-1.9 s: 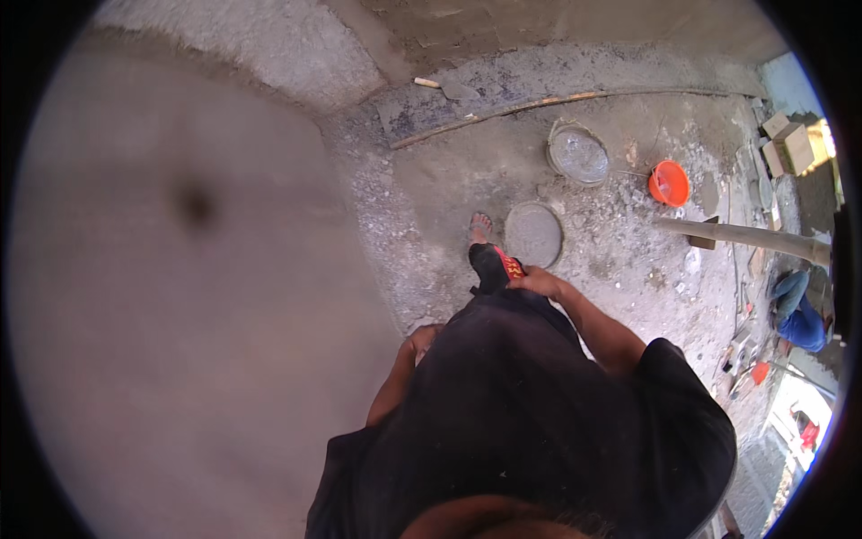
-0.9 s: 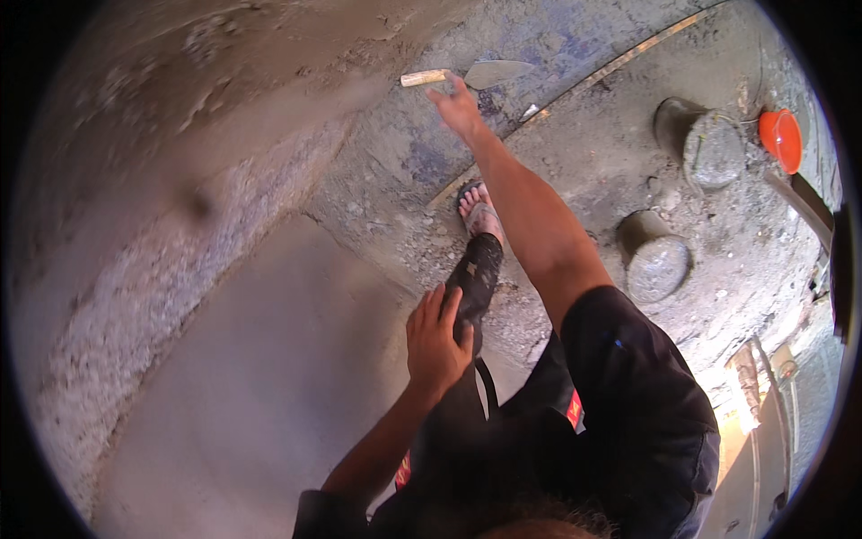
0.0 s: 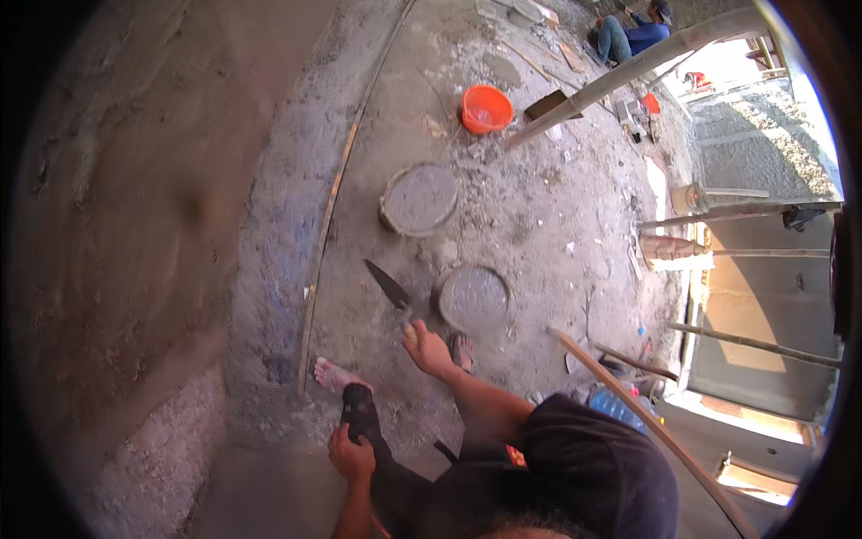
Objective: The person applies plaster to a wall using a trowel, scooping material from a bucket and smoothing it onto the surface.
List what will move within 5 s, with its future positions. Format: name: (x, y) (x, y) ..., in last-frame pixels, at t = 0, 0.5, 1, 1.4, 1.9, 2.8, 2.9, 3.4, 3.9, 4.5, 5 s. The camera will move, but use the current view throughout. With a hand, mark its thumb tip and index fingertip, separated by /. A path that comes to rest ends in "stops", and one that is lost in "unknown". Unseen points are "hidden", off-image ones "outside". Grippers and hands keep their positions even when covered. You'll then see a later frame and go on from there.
steel trowel with wooden handle: (397, 296) (516, 312) (493, 307) (481, 318) (459, 321) (477, 317) (461, 318) (482, 322) (524, 279) hidden (82, 402)
left hand: (360, 439)/(346, 425) (377, 434)/(363, 423) (379, 440)/(368, 430) (380, 438)/(370, 427) (380, 440)/(369, 430) (381, 438)/(370, 426) (382, 435)/(371, 423) (389, 432)/(374, 424) (268, 517)/(237, 520) unknown
right hand: (404, 343)/(413, 326) (530, 340)/(534, 338) (500, 321)/(504, 322) (494, 338)/(500, 337) (468, 331)/(472, 333) (475, 328)/(482, 331) (463, 328)/(468, 333) (493, 340)/(493, 348) (533, 318)/(528, 330) unknown

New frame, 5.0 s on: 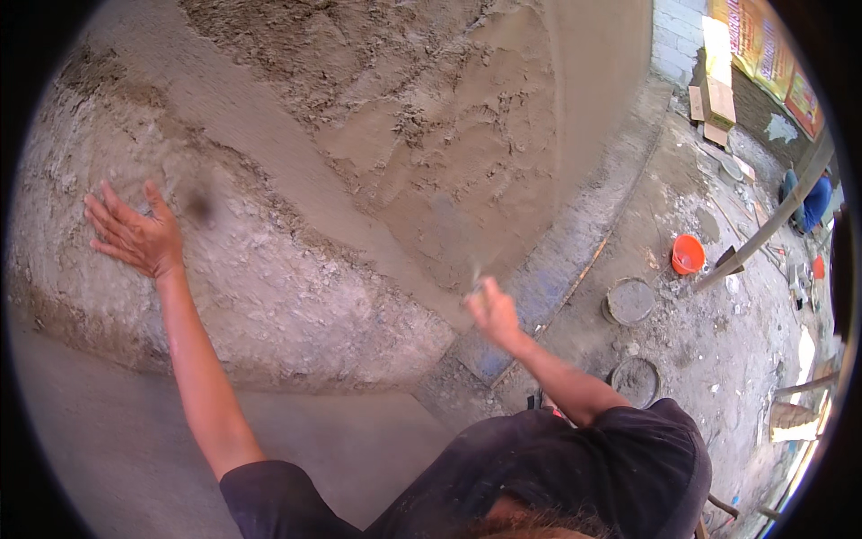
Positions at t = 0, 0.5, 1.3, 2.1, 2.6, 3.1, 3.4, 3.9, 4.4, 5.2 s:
steel trowel with wooden handle: (466, 256) (472, 101) (492, 246) (495, 120) (422, 140) (627, 336) (662, 335) (621, 319) (639, 290) (591, 24)
left hand: (152, 179)/(104, 177) (147, 184)/(104, 180) (157, 180)/(110, 175) (147, 188)/(104, 185) (150, 170)/(109, 170) (201, 250)/(170, 252) (491, 431)/(470, 423) (502, 441)/(483, 444) (503, 412)/(485, 418) (171, 130)/(135, 134)
right hand: (468, 299)/(479, 286) (481, 121)/(492, 130) (483, 259)/(475, 274) (505, 131)/(496, 145) (433, 147)/(415, 172) (630, 354)/(636, 359) (669, 348)/(675, 347) (624, 329)/(627, 332) (636, 305)/(636, 313) (573, 38)/(586, 36)

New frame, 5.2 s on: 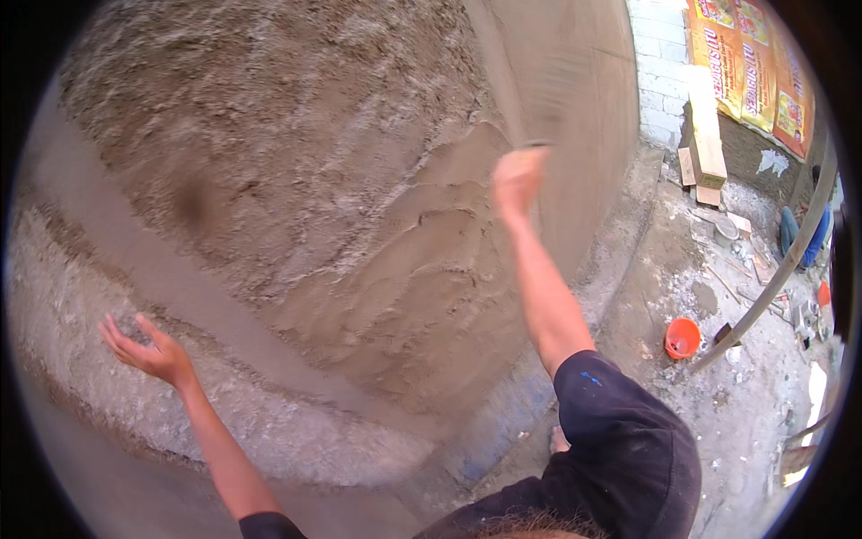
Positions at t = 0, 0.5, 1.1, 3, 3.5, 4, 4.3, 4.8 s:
steel trowel with wooden handle: (539, 137) (508, 185) (485, 102) (451, 127) (469, 151) (566, 366) (641, 402) (602, 423)
left hand: (133, 308)/(105, 308) (112, 305)/(90, 303) (111, 317)/(89, 317) unknown
right hand: (518, 161)/(534, 153) (517, 217)/(526, 216) (503, 115)/(513, 126) (470, 148)/(485, 161) (478, 161)/(481, 185) (571, 372)/(582, 382) (645, 415)/(652, 413) (602, 429)/(606, 434)

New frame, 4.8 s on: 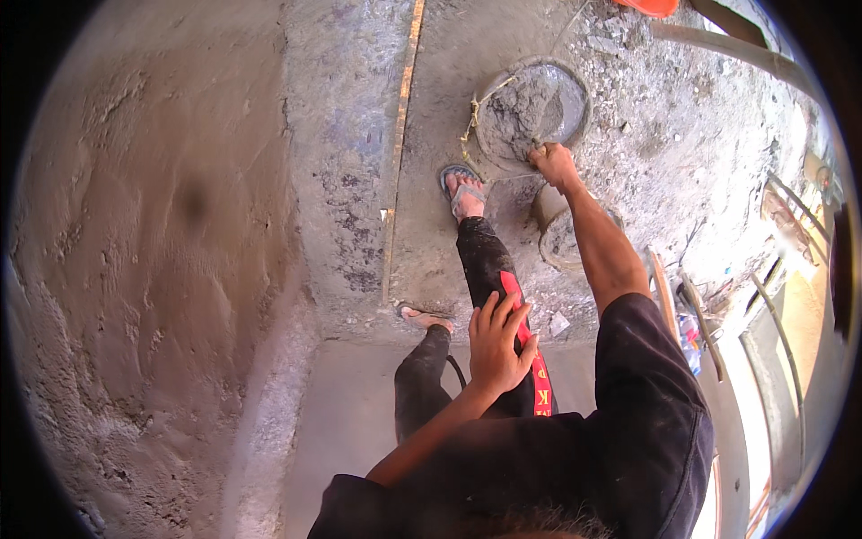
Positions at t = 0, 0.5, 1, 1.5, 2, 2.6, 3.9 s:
steel trowel with wooden handle: (529, 135) (552, 150) hidden hidden (549, 233) (562, 121) (606, 521)
left hand: (535, 337)/(527, 305) (516, 350)/(512, 323) (359, 404)/(344, 384) (369, 395)/(373, 386) (410, 410)/(396, 388) (511, 325)/(491, 294) (368, 421)/(341, 402)
right hand: (534, 150)/(544, 154) (550, 178)/(552, 189) unknown

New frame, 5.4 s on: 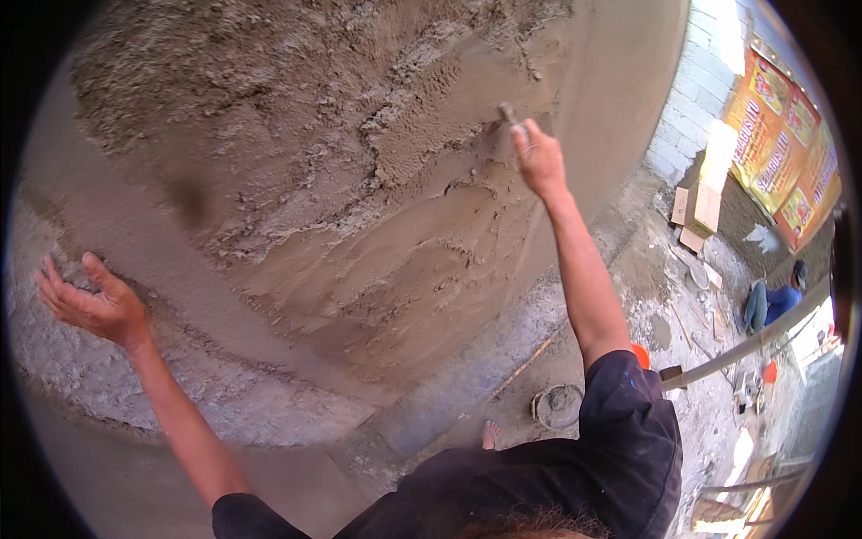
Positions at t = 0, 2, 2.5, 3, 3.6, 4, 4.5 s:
steel trowel with wooden handle: (500, 102) (489, 168) (508, 379) (595, 415) (555, 424) (547, 425) (570, 404)
right hand: (517, 128)/(524, 137) (499, 184)/(488, 207) (509, 391)/(512, 396) (600, 424)/(600, 427) (544, 433)/(546, 438) (539, 436)/(537, 440) (560, 415)/(557, 415)

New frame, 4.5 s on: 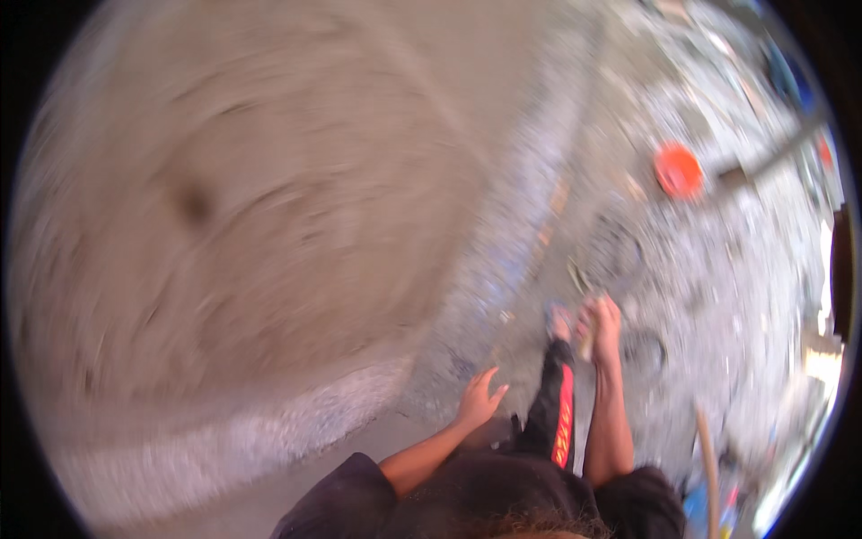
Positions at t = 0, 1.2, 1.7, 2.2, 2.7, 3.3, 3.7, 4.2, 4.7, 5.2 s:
steel trowel with wooden handle: (602, 282) (251, 399) (136, 148) (132, 331) (205, 395) (650, 251) (632, 259) (610, 281) (626, 282) (613, 317)
right hand: (593, 303)/(589, 304) (292, 439)/(290, 422) (152, 154)/(174, 132) (147, 349)/(171, 367) (229, 422)/(247, 420) (667, 261)/(668, 259) (647, 273)/(649, 269) (619, 292)/(623, 296) (626, 302)/(627, 308) (606, 329)/(597, 331)

